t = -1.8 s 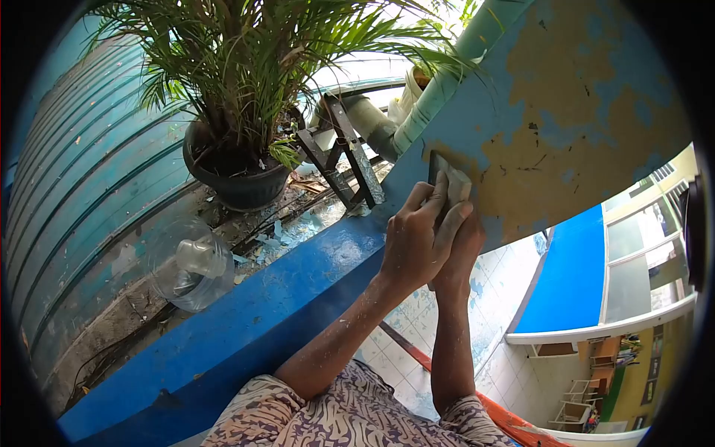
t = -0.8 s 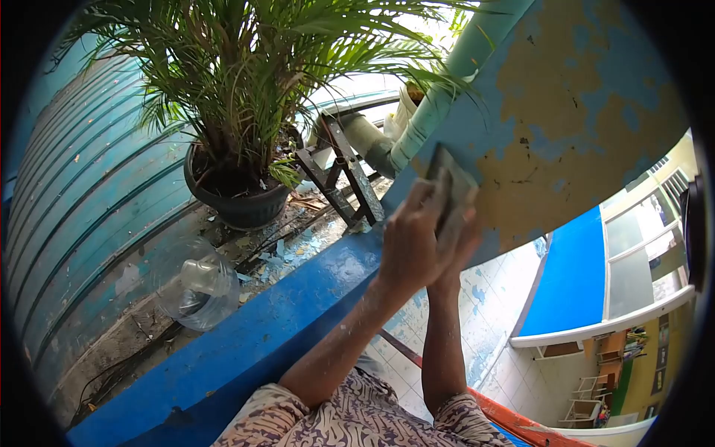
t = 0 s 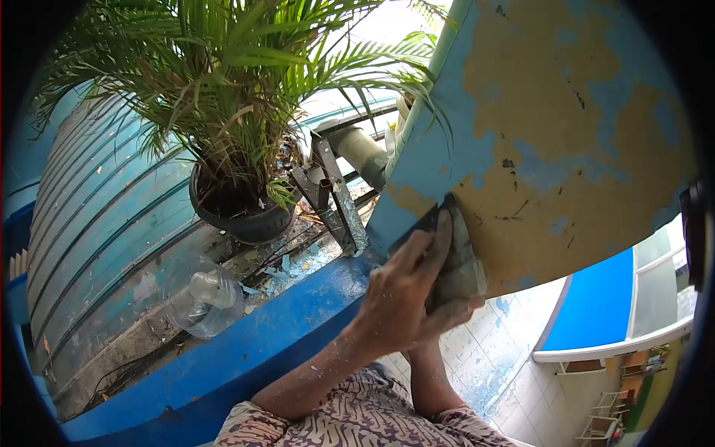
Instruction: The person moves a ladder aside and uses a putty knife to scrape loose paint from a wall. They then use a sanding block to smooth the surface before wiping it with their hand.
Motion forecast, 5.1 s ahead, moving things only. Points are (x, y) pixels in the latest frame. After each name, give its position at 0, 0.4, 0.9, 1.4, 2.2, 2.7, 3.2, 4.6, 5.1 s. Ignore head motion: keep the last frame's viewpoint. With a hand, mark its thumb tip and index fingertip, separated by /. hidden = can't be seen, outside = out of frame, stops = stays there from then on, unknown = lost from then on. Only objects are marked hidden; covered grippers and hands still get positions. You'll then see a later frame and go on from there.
wide putty knife with dark blade and pale handle: (455, 255) (440, 249) (434, 247) (422, 233) (412, 214) (418, 227) (417, 226) (409, 213) (469, 248)
left hand: (475, 309)/(445, 219) (461, 306)/(429, 213) (447, 295)/(423, 213) (434, 286)/(410, 214) (423, 260)/(401, 193) (422, 269)/(404, 199) (432, 263)/(404, 201) (417, 251)/(400, 206) (473, 319)/(457, 237)
right hand: (470, 286)/(453, 244) (427, 268)/(411, 224) (427, 271)/(416, 225) (411, 273)/(411, 228) (406, 242)/(419, 210) (402, 245)/(426, 217) (397, 243)/(418, 217) (410, 232)/(425, 210) (445, 271)/(467, 243)

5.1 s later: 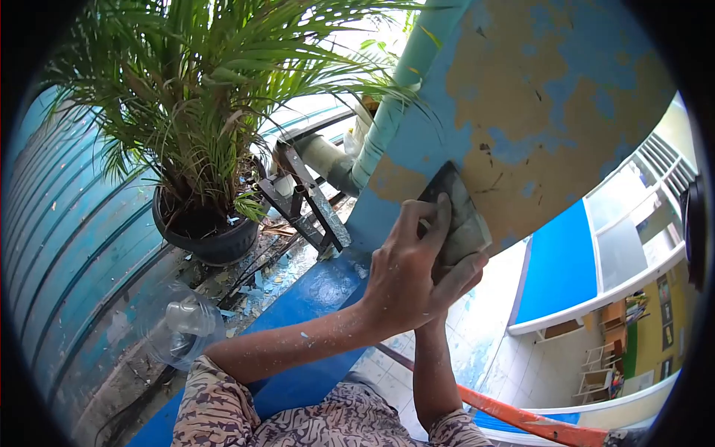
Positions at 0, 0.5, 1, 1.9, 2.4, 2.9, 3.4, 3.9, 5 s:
wide putty knife with dark blade and pale handle: (459, 218) (460, 217) (448, 170) (479, 179) (478, 181) (448, 137) (460, 211) (464, 186) (494, 211)
left hand: (477, 274)/(448, 211) (470, 257)/(444, 206) (464, 220)/(438, 173) (494, 229)/(456, 164) (490, 215)/(454, 159) (461, 176)/(434, 142) (477, 247)/(438, 191) (478, 230)/(445, 174) (500, 250)/(477, 191)
right hand: (443, 240)/(452, 217) (453, 229)/(457, 204) (444, 201)/(446, 184) (465, 198)/(469, 185) (469, 186)/(468, 170) (439, 160)/(443, 145) (439, 206)/(449, 184) (462, 218)/(464, 197) (497, 223)/(489, 201)

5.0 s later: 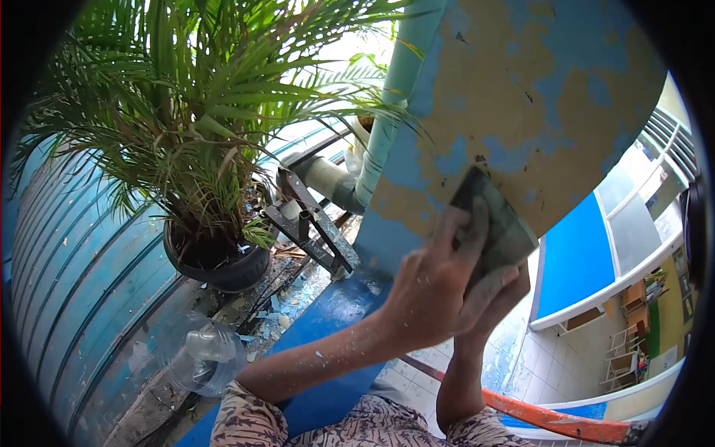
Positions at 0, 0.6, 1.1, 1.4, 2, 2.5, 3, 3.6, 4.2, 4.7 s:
wide putty knife with dark blade and pale handle: (495, 223) (503, 211) (478, 188) (474, 207) (379, 257) (442, 299) (480, 271) (472, 238) (435, 195) (459, 188)
left hand: (504, 263)/(477, 205) (514, 259)/(485, 199) (494, 237)/(462, 177) (488, 243)/(457, 180) (377, 258)/(377, 252) (479, 320)/(445, 252) (506, 310)/(460, 255) (508, 277)/(441, 220) (473, 247)/(405, 185) (492, 237)/(426, 163)
right hand: (499, 237)/(491, 213) (495, 226)/(495, 209) (469, 210)/(478, 188) (473, 215)/(474, 189) (376, 325)/(395, 284) (413, 341)/(454, 288) (459, 298)/(468, 272) (456, 266)/(459, 240) (470, 242)/(446, 213) (468, 236)/(453, 203)

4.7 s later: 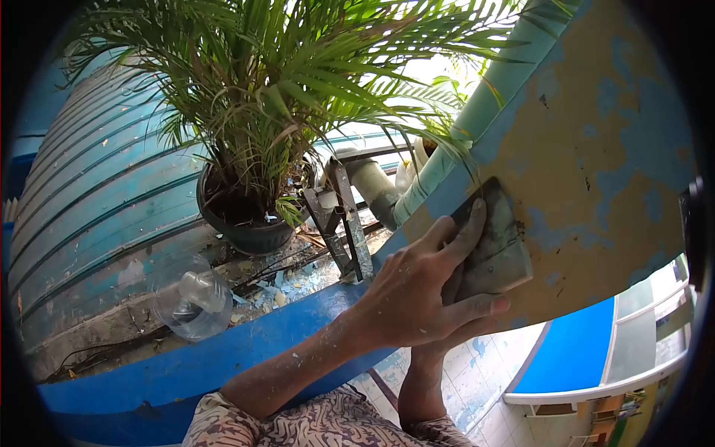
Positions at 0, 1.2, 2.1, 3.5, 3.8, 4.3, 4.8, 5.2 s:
wide putty knife with dark blade and pale handle: (492, 246) (524, 177) (555, 165) (476, 232) (479, 222) (461, 276) stops
left hand: (502, 305)/(470, 210) (532, 238)/(494, 146) (560, 235)/(522, 135) (468, 286)/(453, 206) (471, 282)/(451, 207) (455, 323)/(440, 240) stops
right hand: (481, 294)/(481, 257) (474, 184)/(492, 179) (503, 182)/(515, 179) (470, 240)/(465, 217) (458, 257)/(474, 239) (469, 295)/(462, 250) (464, 300)/(467, 260) (448, 294)/(459, 260)

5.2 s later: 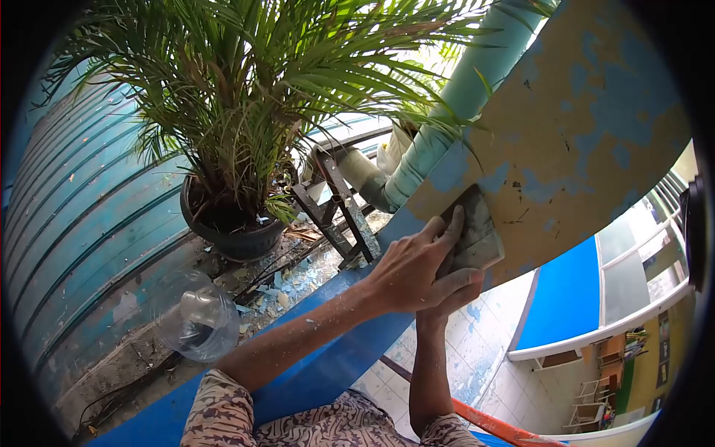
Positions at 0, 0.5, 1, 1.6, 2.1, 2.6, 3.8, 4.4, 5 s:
wide putty knife with dark blade and pale handle: (473, 232) (471, 230) (470, 217) (466, 209) (466, 212) (458, 207) (476, 172) (464, 164) (514, 233)
left hand: (477, 275)/(452, 203) (476, 279)/(450, 209) (477, 266)/(447, 202) (472, 259)/(442, 193) (469, 256)/(439, 192) (463, 259)/(435, 190) (486, 222)/(453, 159) (480, 203)/(454, 187) (524, 281)/(497, 203)
right hand: (465, 252)/(464, 223) (464, 254)/(460, 232) (451, 243)/(454, 224) (447, 232)/(458, 218) (436, 213)/(439, 201) (439, 234)/(445, 220) (431, 193)/(445, 182) (444, 196)/(456, 181) (495, 249)/(500, 232)

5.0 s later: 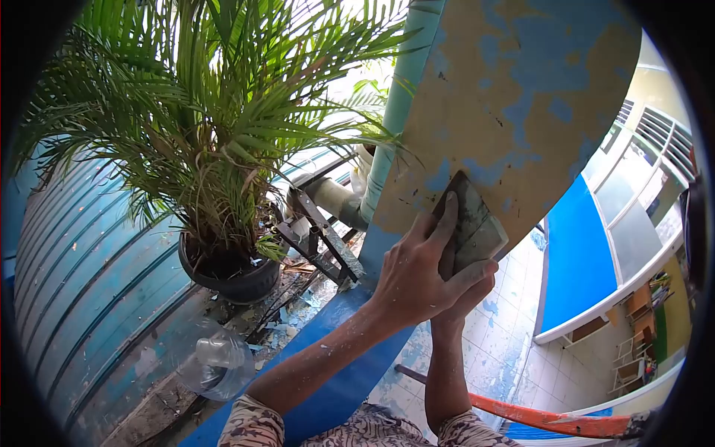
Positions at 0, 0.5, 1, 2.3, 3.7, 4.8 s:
wide putty knife with dark blade and pale handle: (471, 225) (476, 221) (461, 201) (472, 227) (462, 218) (484, 332)
left hand: (489, 270)/(447, 200) (485, 265)/(445, 195) (475, 251)/(433, 184) (479, 270)/(442, 198) (473, 264)/(438, 197) (448, 237)/(432, 184)
right hand: (455, 245)/(460, 227) (453, 246)/(465, 225) (440, 234)/(454, 211) (443, 242)/(459, 222) (432, 242)/(448, 226) (483, 335)/(488, 330)

